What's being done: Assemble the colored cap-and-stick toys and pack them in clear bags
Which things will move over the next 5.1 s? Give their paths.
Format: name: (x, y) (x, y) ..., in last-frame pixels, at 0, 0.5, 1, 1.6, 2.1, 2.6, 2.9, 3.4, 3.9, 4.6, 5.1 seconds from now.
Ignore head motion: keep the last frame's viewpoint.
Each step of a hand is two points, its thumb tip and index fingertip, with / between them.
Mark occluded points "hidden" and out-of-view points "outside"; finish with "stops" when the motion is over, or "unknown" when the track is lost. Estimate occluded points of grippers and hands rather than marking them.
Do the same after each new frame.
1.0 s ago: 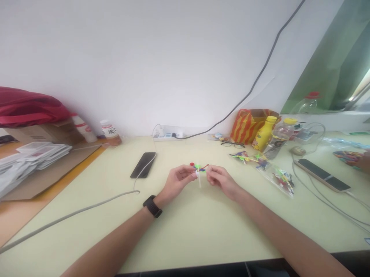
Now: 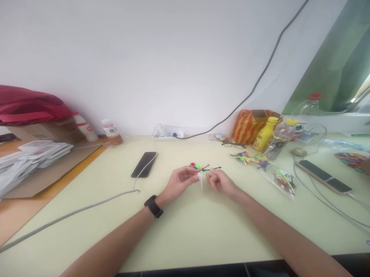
white cap-and-stick toy: (201, 175) (201, 175) (202, 175) (200, 175) (196, 171) (181, 159) (178, 158) (179, 159) (180, 159) (179, 160) (176, 160)
yellow stick: hidden hidden hidden hidden hidden (200, 172) (200, 172) (199, 174) (196, 177) (198, 190) (195, 184)
left hand: (200, 178)/(200, 174) (200, 178)/(199, 174) (202, 181)/(201, 177) (200, 177)/(199, 174) (195, 172)/(195, 169) (180, 160)/(181, 158) (179, 159)/(176, 155) (175, 159)/(177, 158) (168, 157)/(176, 159) (167, 155)/(176, 158) (181, 162)/(179, 162)
right hand: (209, 168)/(211, 182) (206, 172)/(207, 173) (205, 174)/(204, 173) (209, 169)/(219, 187) (208, 169)/(208, 171) (211, 165)/(211, 166) (212, 172)/(208, 169) (209, 177)/(201, 170) (204, 182)/(197, 177) (201, 186)/(198, 189) (203, 182)/(200, 185)

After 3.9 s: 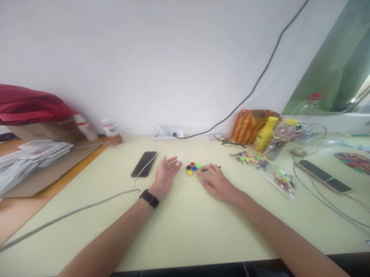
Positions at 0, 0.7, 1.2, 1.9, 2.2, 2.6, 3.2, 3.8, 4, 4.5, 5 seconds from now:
white cap-and-stick toy: (180, 158) (179, 159) (175, 159) (174, 163) (174, 164) stops
yellow cap: (190, 173) (190, 173) (190, 173) (190, 173) (190, 175) (190, 179) (186, 182) (194, 174) (195, 176) (196, 174) (202, 177)
yellow stick: (195, 177) (197, 189) (195, 183) (196, 179) (198, 175) (193, 173) (195, 172) (197, 170) (194, 176) (195, 174) (202, 178)
left hand: (168, 156)/(176, 158) (167, 154)/(176, 158) (181, 162)/(179, 161) (185, 168)/(185, 164) (191, 177)/(193, 174) (200, 182)/(196, 179) (197, 177)/(200, 185) (200, 178)/(195, 174) (202, 181)/(196, 175) (199, 178)/(198, 175) (200, 181)/(200, 181)
right hand: (204, 182)/(197, 177) (200, 185)/(197, 189) (202, 182)/(199, 184) (205, 180)/(205, 183) (208, 173)/(207, 176) (204, 175)/(201, 173) (206, 173)/(204, 171) (207, 171)/(205, 169) (203, 175)/(202, 173) (204, 174)/(204, 174) (205, 172)/(204, 170)

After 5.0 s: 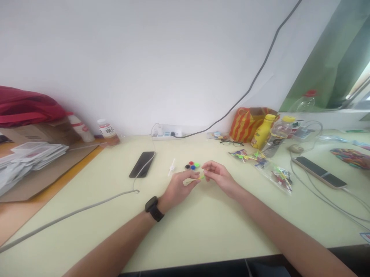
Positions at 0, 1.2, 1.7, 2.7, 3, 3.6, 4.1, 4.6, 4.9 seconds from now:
yellow cap: (201, 176) (198, 174) (199, 173) (198, 174) (199, 174) (197, 173) (195, 170) (199, 173) (199, 173)
left hand: (199, 181)/(199, 181) (197, 175)/(197, 170) (198, 177)/(197, 172) (197, 176)/(197, 172) (198, 177)/(198, 173) (197, 175)/(197, 172) (195, 172)/(194, 169) (198, 177)/(198, 173) (198, 176)/(197, 172)
right hand: (204, 171)/(203, 169) (207, 168)/(204, 171) (202, 174)/(204, 173) (203, 174)/(205, 172) (202, 175)/(202, 171) (204, 171)/(205, 176) (211, 161)/(216, 179) (202, 176)/(202, 171) (209, 164)/(205, 165)

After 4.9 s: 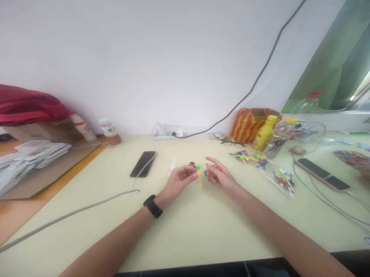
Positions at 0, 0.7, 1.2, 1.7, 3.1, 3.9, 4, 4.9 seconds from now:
yellow cap: (199, 173) (199, 175) (197, 174) (175, 153) (175, 155) (176, 159) (175, 159) hidden
yellow stick: (200, 178) (199, 179) (198, 175) hidden (175, 155) (176, 161) (176, 160) hidden
left hand: (198, 176)/(198, 172) (198, 176)/(199, 173) (197, 175)/(197, 171) (174, 154)/(173, 151) (163, 149)/(173, 152) (179, 159)/(177, 157) (180, 160)/(177, 159) (187, 173)/(191, 164)
right hand: (209, 165)/(206, 166) (203, 174)/(200, 167) (205, 175)/(217, 189) (207, 169)/(208, 170) (213, 174)/(209, 175) (216, 174)/(216, 174) (217, 172)/(217, 174) (218, 171)/(215, 169)

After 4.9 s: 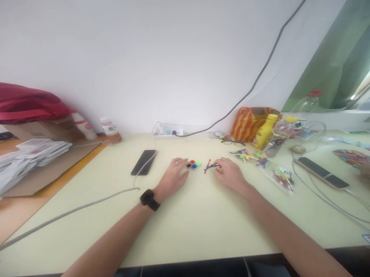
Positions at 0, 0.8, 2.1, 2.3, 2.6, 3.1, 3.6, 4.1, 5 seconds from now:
blue cap: (194, 166) (195, 174) (197, 173) (197, 174) stops
blue stick: (212, 166) (209, 162) (195, 173) (196, 173) (196, 176) (200, 177) stops
left hand: (188, 171)/(192, 163) (195, 177)/(199, 175) (200, 177)/(202, 172) (199, 178)/(201, 173) (198, 178)/(200, 174) (201, 184)/(202, 180) (199, 178)/(198, 174) stops
right hand: (218, 170)/(215, 168) (218, 166)/(216, 168) (204, 175)/(199, 174) (204, 176)/(201, 175) (205, 173)/(202, 172) (204, 171)/(202, 171) (207, 170)/(203, 166) (207, 169)/(210, 183) (206, 171)/(204, 161)

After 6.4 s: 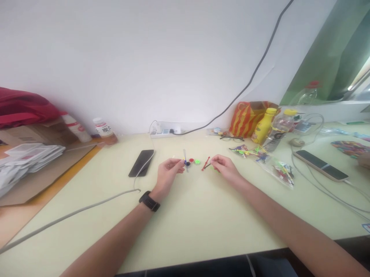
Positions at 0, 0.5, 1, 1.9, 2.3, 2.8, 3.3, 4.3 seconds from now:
black cap: (188, 164) (188, 164) (188, 164) (188, 164) (189, 168) (190, 173) (194, 172) (196, 173)
black stick: (208, 165) (208, 165) (208, 165) (208, 165) (209, 165) (211, 167) (209, 157) (195, 175)
left hand: (184, 162)/(183, 163) (185, 163)/(182, 164) (183, 165)/(179, 161) (177, 166)/(181, 162) (188, 173)/(193, 163) (191, 176)/(191, 174) (198, 179)/(196, 171) (198, 177)/(198, 172)
right hand: (210, 161)/(212, 165) (209, 162)/(210, 166) (209, 165)/(209, 168) (214, 167)/(213, 168) (216, 167)/(210, 166) (217, 166)/(213, 167) (214, 160)/(215, 161) (204, 172)/(202, 173)

